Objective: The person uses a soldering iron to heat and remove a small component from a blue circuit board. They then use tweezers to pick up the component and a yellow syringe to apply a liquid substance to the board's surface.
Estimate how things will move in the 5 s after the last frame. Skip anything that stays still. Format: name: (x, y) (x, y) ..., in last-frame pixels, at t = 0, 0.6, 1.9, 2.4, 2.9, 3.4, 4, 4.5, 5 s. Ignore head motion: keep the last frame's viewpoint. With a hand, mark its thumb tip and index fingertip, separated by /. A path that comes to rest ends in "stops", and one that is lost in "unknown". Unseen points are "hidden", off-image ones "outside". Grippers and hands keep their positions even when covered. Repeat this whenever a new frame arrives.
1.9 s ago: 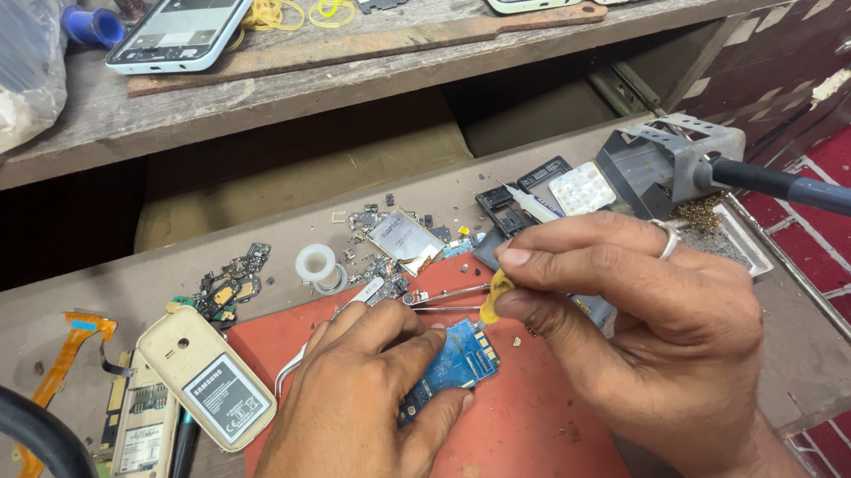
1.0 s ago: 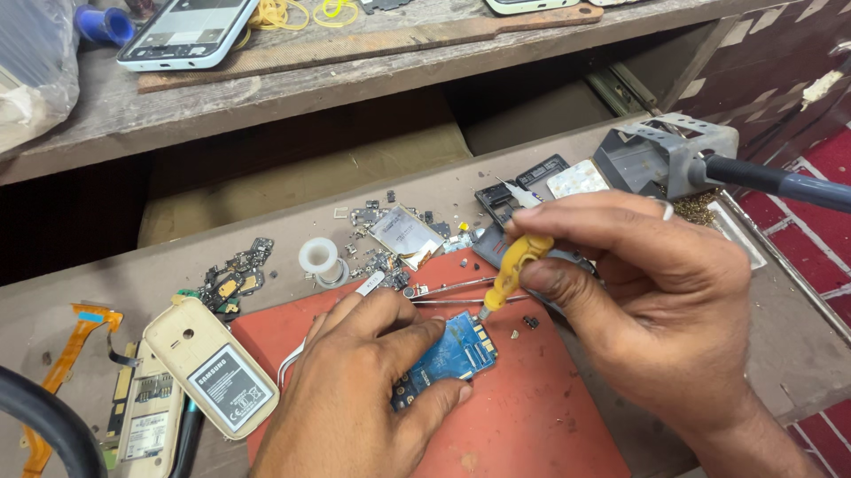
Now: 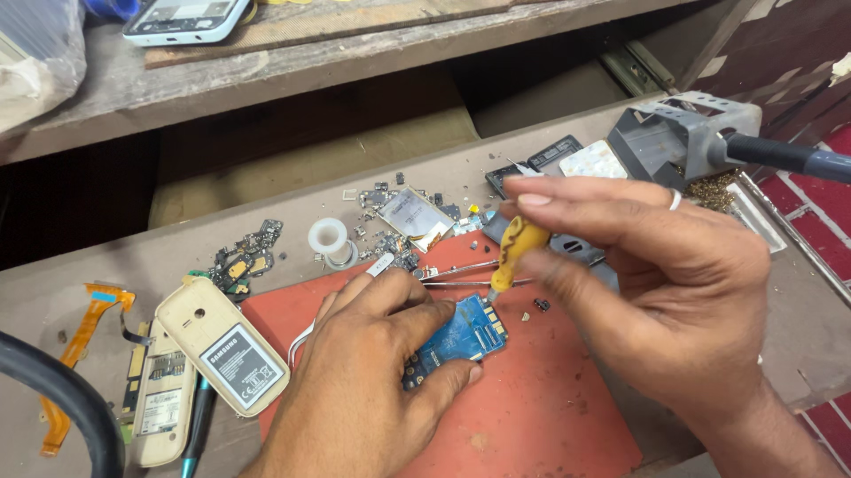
yellow-handled screwdriver: (515, 252) (515, 264) (525, 257) (530, 250) (528, 248) (529, 245) (536, 245) (529, 256) (534, 239)
right hand: (534, 264)/(530, 206) (531, 249)/(534, 203) (546, 246)/(550, 197) (559, 245)/(555, 188) (558, 245)/(545, 201) (562, 252)/(552, 204) (560, 252)/(563, 193) (562, 265)/(556, 212) (540, 265)/(550, 192)

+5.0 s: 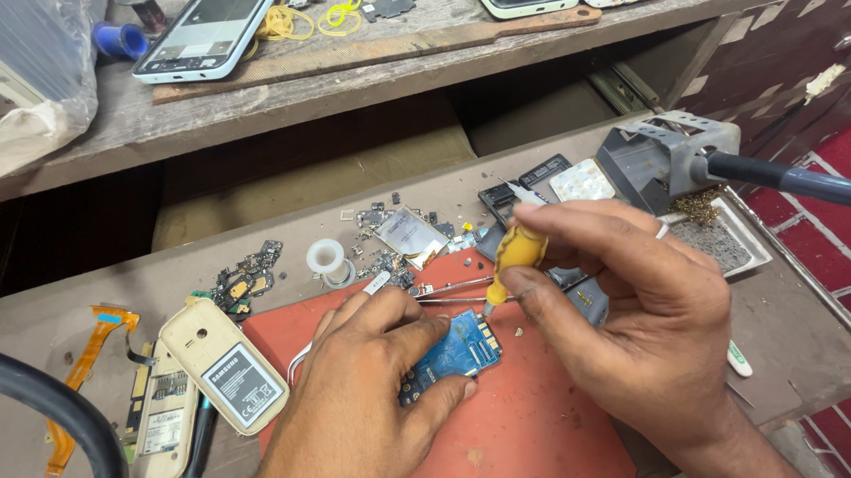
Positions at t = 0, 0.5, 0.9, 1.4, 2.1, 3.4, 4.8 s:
yellow-handled screwdriver: (515, 259) (583, 259) (590, 267) (636, 241) (591, 244) (574, 259) (537, 247)
blue circuit board: (445, 355) (447, 356) (481, 356) (481, 356) (439, 363) (443, 366) (446, 366)
dark metal tweezers: (459, 292) (459, 292) (459, 292) (459, 292) (459, 292) (459, 292) (592, 246)
left hand: (459, 396)/(443, 336) (468, 401)/(442, 319) (480, 349)/(485, 325) (440, 282)/(450, 281) (441, 406)/(418, 335) (435, 406)/(435, 331) (440, 403)/(440, 324)
right hand: (521, 284)/(527, 215) (596, 269)/(628, 190) (604, 276)/(639, 197) (648, 256)/(691, 183) (606, 249)/(644, 182) (575, 273)/(594, 251) (556, 284)/(559, 237)

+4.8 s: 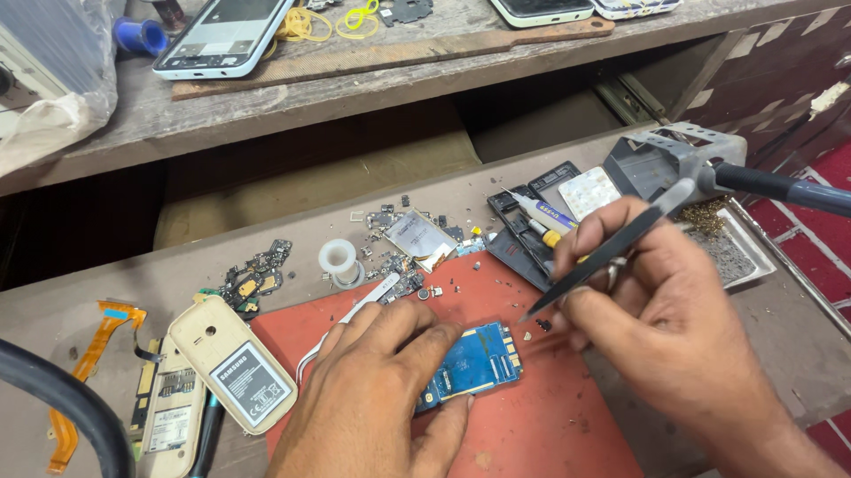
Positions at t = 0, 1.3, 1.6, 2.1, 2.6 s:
dark metal tweezers: (609, 250) (589, 304) stops
right hand: (569, 288)/(573, 241) (546, 318)/(559, 301) (547, 312)/(556, 298) (559, 315)/(566, 303) (555, 316)/(563, 302)

